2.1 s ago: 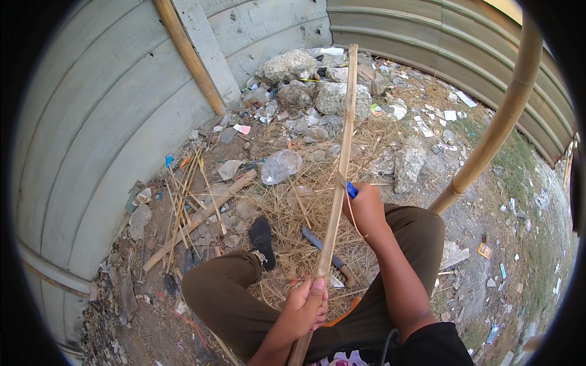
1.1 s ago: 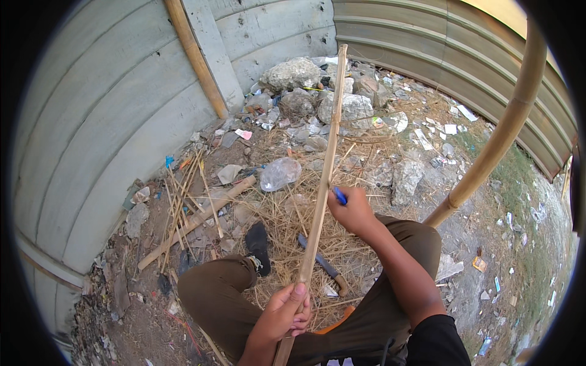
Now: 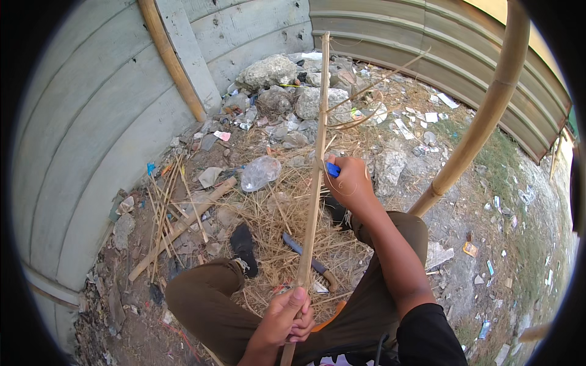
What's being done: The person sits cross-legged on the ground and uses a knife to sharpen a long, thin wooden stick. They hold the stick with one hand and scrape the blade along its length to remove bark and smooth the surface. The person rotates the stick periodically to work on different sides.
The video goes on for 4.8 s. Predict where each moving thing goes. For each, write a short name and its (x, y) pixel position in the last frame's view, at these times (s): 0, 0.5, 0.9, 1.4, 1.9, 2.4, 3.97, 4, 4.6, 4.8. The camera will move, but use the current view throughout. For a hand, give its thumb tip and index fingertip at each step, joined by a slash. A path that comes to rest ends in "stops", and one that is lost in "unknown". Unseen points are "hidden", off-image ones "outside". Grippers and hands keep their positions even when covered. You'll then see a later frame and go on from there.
long thin bamboo stick: (314, 203) (308, 202) (257, 206) (287, 205) (308, 203) (295, 202) (287, 199) (283, 200) (269, 209) (271, 207)
blue utility knife: (333, 169) (325, 167) (281, 250) (304, 203) (327, 161) (312, 196) (304, 209) (301, 215) (290, 232) (292, 227)
left hand: (299, 289)/(305, 311) (292, 287)/(298, 306) (261, 280)/(273, 296) (283, 283)/(292, 303) (298, 286)/(303, 304) (285, 285)/(294, 303) (282, 283)/(291, 300) (279, 282)/(288, 298) stops
right hand: (329, 161)/(336, 174) (307, 186)/(327, 195) (273, 241)/(284, 247) (299, 202)/(309, 207) (320, 165)/(330, 174) (301, 199)/(311, 208) (297, 214)/(306, 217) (294, 220)/(302, 223) (286, 226)/(296, 232) (290, 227)/(295, 225)

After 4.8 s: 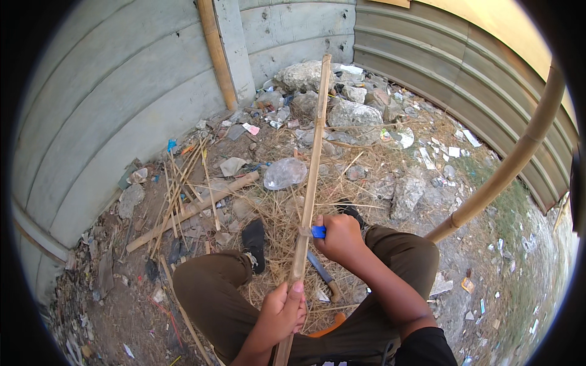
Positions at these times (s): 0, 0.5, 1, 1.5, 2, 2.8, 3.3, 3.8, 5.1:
long thin bamboo stick: (309, 209) (345, 211) (336, 205) (328, 204) (392, 213) (305, 199) (306, 193) (323, 195) (247, 202)
blue utility knife: (319, 232) (366, 181) (354, 210) (341, 229) (391, 181) (313, 244) (311, 234) (327, 190) (302, 268)
left hand: (300, 284)/(302, 300) (321, 293)/(319, 309) (311, 291)/(313, 310) (303, 292)/(306, 313) (338, 319)/(335, 335) (293, 288)/(299, 307) (297, 287)/(304, 306) (306, 289)/(311, 308) (247, 250)/(264, 261)
right hand: (317, 231)/(322, 231) (352, 188)/(359, 200) (336, 208)/(345, 220) (328, 214)/(335, 226) (373, 179)/(373, 198) (309, 229)/(318, 241) (318, 207)/(326, 223) (328, 188)/(337, 206) (307, 277)/(315, 272)

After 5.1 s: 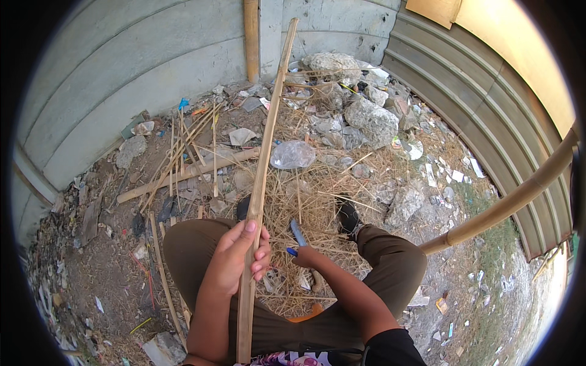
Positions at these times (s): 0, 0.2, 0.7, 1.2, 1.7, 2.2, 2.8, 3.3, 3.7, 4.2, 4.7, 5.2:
long thin bamboo stick: (262, 174) (244, 173) (243, 200) (242, 175) (214, 165) (207, 203) (259, 191) (254, 189) (259, 189) (261, 187) (256, 187) (255, 187)
blue utility knife: (293, 252) (296, 275) (300, 271) stops
machete with wooden handle: (303, 244) (303, 244) (302, 254) (305, 247) (332, 237) (393, 193) (308, 207) (306, 211) (309, 212) (315, 208) stops
left hand: (252, 222)/(266, 236) (238, 199)/(255, 202) (237, 206)/(252, 198) (259, 172)/(259, 160) (215, 117)/(211, 148) (124, 131)/(138, 206) (171, 167)/(238, 176) (165, 182)/(239, 181) (173, 182)/(242, 183) (165, 178)/(239, 180) (164, 174)/(233, 180) (162, 177)/(231, 180)
right hand: (292, 262)/(301, 259) (294, 274)/(303, 268) (314, 284)/(319, 274) (315, 256)/(320, 258) (331, 235)/(331, 244) (330, 232)/(333, 242) (288, 236)/(291, 246) (297, 233)/(299, 241) (298, 235)/(301, 242) (297, 231)/(302, 240) (303, 232)/(307, 236) (298, 234)/(304, 242)

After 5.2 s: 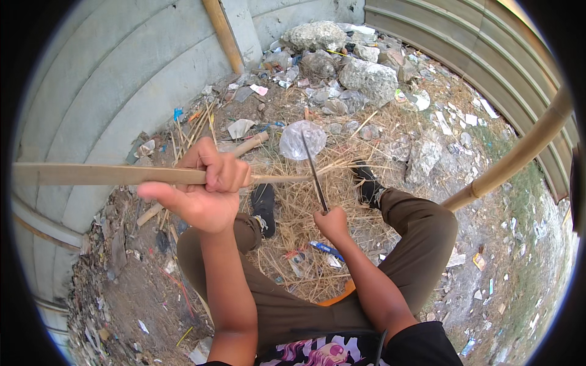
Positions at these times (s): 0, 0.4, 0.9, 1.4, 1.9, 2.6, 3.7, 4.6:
long thin bamboo stick: (229, 178) (232, 174) (222, 177) (221, 175) (202, 156) (213, 146) (189, 151) (182, 152)
machete with wooden handle: (317, 183) (318, 193) (314, 193) (313, 191) (289, 195) (296, 171) (270, 196) (284, 209)
left hand: (131, 197)/(205, 177) (129, 188)/(198, 174) (127, 188)/(194, 173) (112, 192)/(181, 172) (79, 137)/(156, 138) (113, 116)/(187, 127) (99, 134)/(154, 139) (90, 141)/(142, 143)
right hand: (315, 212)/(323, 219) (317, 208)/(322, 214) (316, 211)/(322, 214) (316, 211)/(321, 215) (293, 223)/(301, 229) (296, 207)/(304, 217) (286, 225)/(291, 226) (292, 228)/(297, 229)

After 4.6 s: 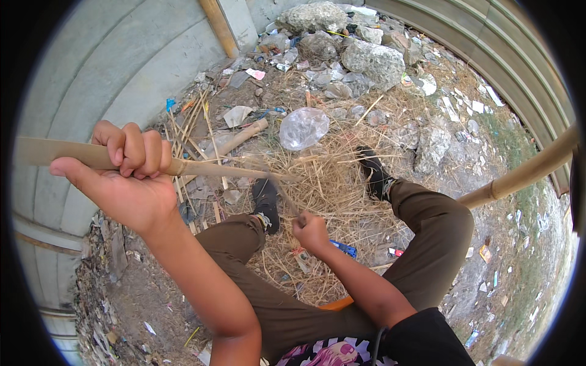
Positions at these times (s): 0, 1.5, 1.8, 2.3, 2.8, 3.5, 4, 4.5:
long thin bamboo stick: (167, 166) (158, 166) (157, 174) (155, 176) (157, 174) (276, 265) (290, 292) (344, 212)
blue utility knife: (343, 248) (343, 248) (343, 248) (333, 254) (325, 258) hidden outside outside
machete with wooden handle: (289, 203) (279, 196) (319, 196) (318, 206) stops
left hand: (51, 172)/(115, 160) (60, 170)/(111, 163) (65, 173)/(109, 167) (61, 176)/(110, 168) (60, 175)/(110, 166) outside/(223, 358) outside outside
right hand: (299, 225)/(304, 226) (276, 214)/(283, 217) (321, 228)/(324, 217) (327, 242)/(333, 238) (327, 257)/(333, 253) (273, 196)/(258, 205) (305, 179)/(288, 177) (344, 193)/(329, 187)

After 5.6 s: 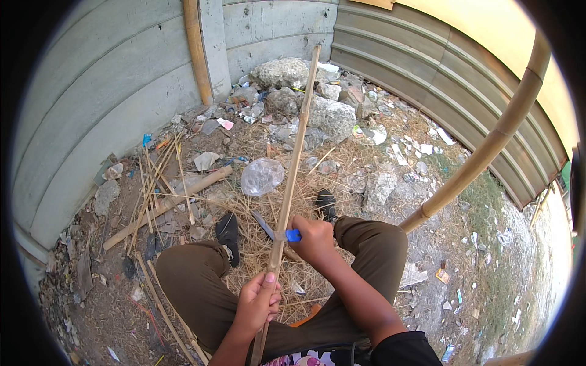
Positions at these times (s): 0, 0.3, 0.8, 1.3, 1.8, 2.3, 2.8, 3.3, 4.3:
long thin bamboo stick: (287, 199) (289, 197) (294, 191) (329, 196) (292, 204) (303, 206) (290, 207) (297, 203) (278, 197)
blue utility knife: (293, 235) (296, 230) (319, 160) (339, 205) (297, 241) (317, 191) (302, 200) (315, 168) (288, 229)
left hand: (271, 274)/(277, 288) (272, 277)/(278, 293) (282, 282)/(286, 297) (290, 290)/(298, 300) (272, 277)/(278, 299) (279, 282)/(283, 301) (273, 282)/(278, 301) (279, 284)/(284, 295) (274, 253)/(276, 265)
right hand: (288, 226)/(296, 229) (298, 216)/(303, 221) (327, 159)/(332, 158) (332, 201)/(338, 213) (292, 232)/(299, 235) (313, 194)/(318, 196) (300, 205)/(305, 204) (319, 175)/(322, 174) (283, 226)/(289, 225)

